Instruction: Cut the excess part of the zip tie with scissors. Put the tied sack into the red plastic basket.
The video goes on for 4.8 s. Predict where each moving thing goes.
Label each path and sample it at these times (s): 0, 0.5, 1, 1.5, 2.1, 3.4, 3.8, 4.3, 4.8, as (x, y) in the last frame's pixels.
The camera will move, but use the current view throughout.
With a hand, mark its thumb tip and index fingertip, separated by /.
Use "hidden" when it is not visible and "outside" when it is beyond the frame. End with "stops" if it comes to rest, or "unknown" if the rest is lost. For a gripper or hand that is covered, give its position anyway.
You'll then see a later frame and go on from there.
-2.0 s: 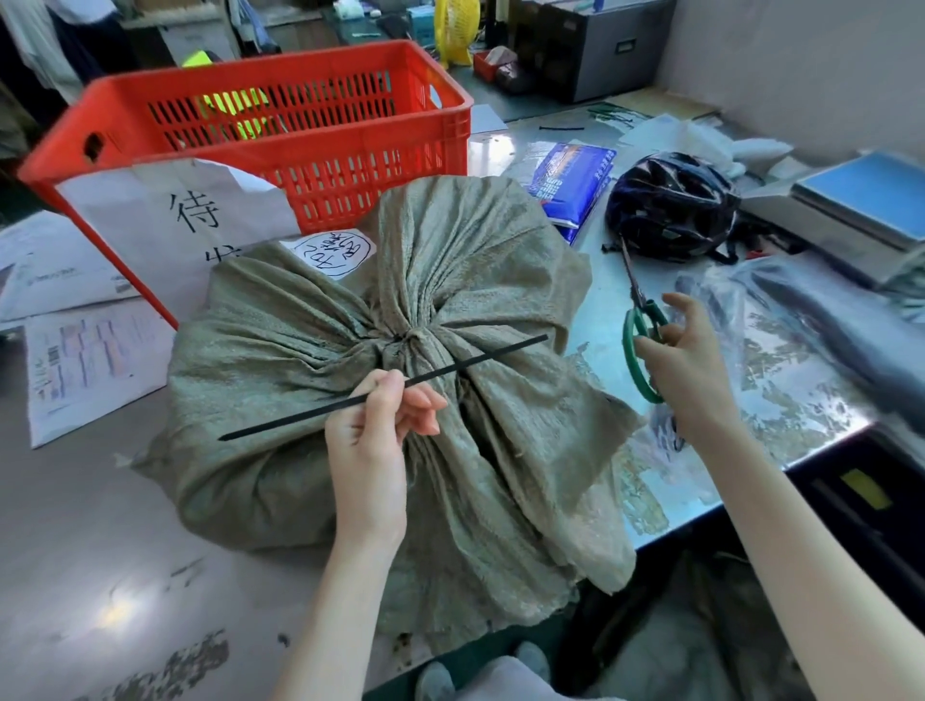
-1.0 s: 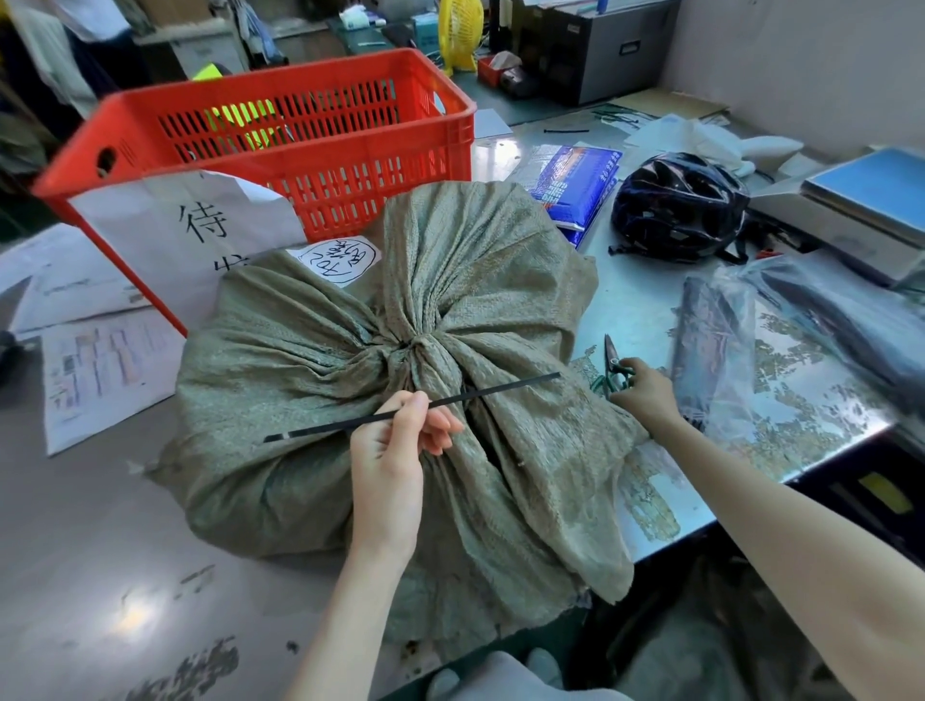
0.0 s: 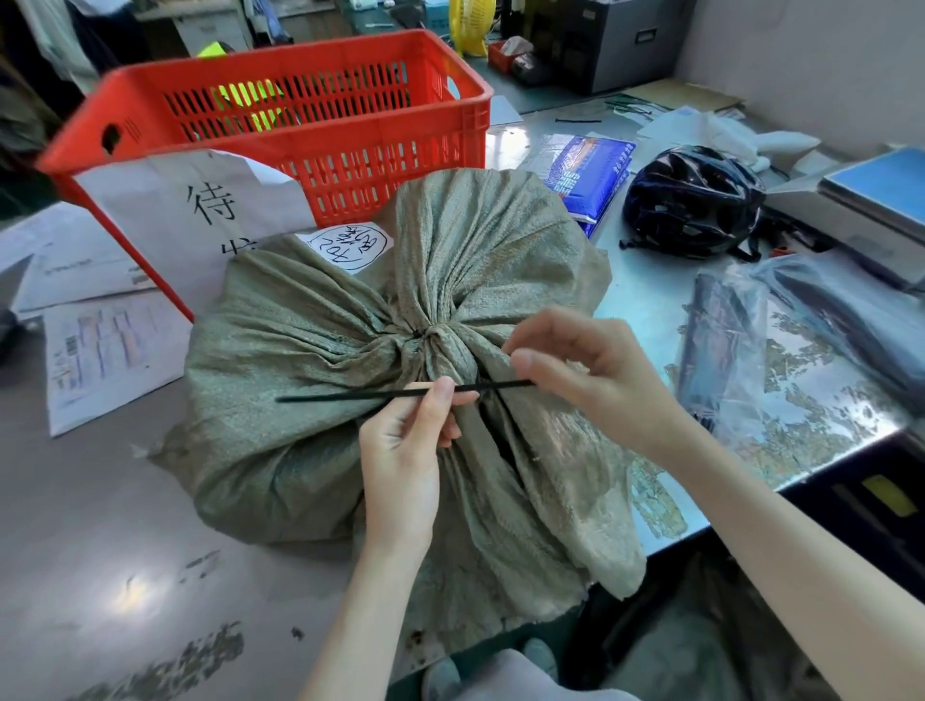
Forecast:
black zip tie offcut: (419, 392) (383, 404) (224, 579) outside outside hidden hidden hidden hidden
left hand: (444, 380)/(477, 395) (291, 418)/(322, 412) (77, 667)/(90, 654) outside outside (70, 700)/(87, 660) (231, 490)/(231, 461) (275, 428)/(243, 403) (275, 438)/(185, 444)
right hand: (511, 353)/(509, 358) (485, 394)/(487, 405) (321, 527)/(315, 537) outside outside (193, 581)/(169, 595) (372, 417)/(346, 413) (521, 344)/(561, 281) (503, 333)/(548, 278)

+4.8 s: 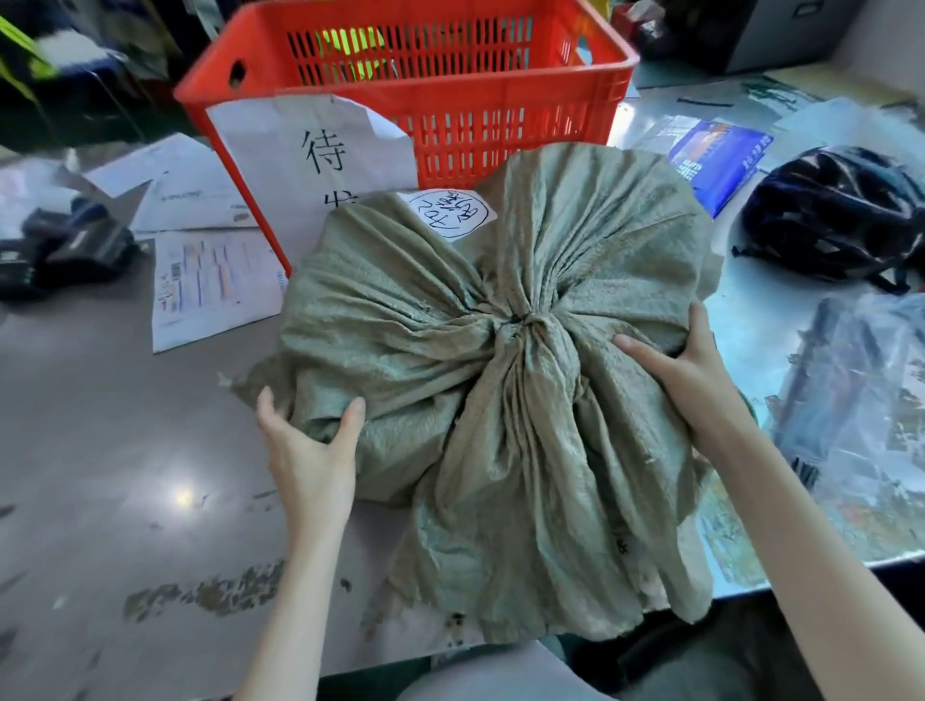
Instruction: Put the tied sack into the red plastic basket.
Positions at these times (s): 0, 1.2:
left hand: (357, 399)/(274, 387) (336, 444)/(342, 429)
right hand: (614, 335)/(667, 280) (654, 413)/(647, 364)

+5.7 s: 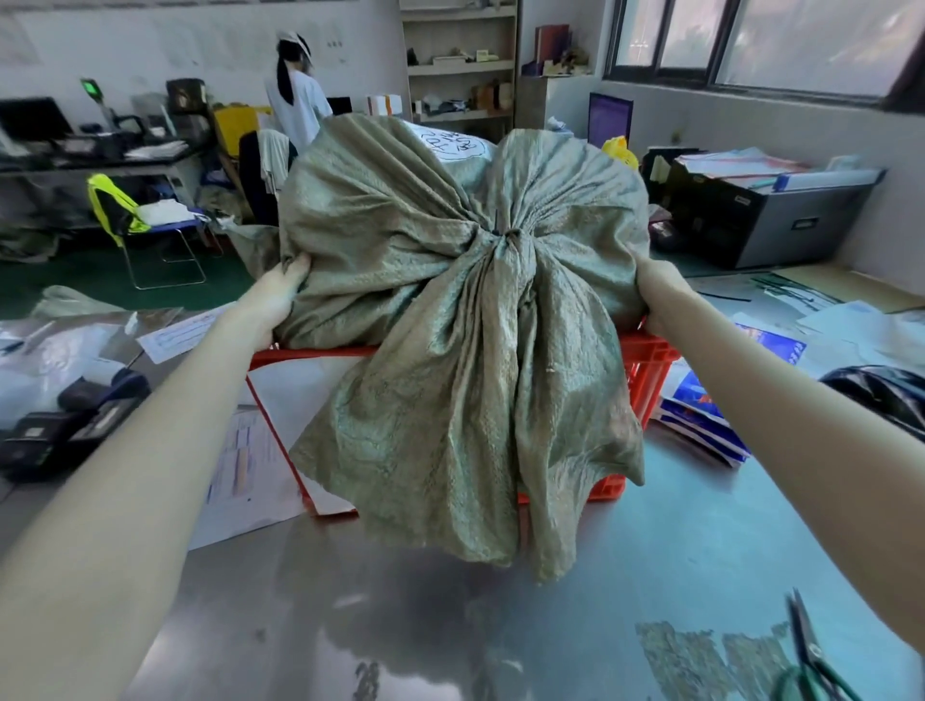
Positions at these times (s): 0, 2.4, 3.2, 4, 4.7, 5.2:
tied gray-green woven sack: (477, 282) (480, 320) (484, 334) (486, 313) (468, 298) (471, 298)
left hand: (310, 248)/(312, 261) (346, 305)/(324, 288) (399, 294)/(391, 273) (512, 385)/(508, 337) (450, 325)/(445, 355) (436, 332)/(420, 343)
right hand: (612, 228)/(602, 270) (603, 308)/(583, 240) (581, 294)/(590, 284) (560, 356)/(570, 335) (539, 326)/(543, 326) (519, 322)/(530, 347)

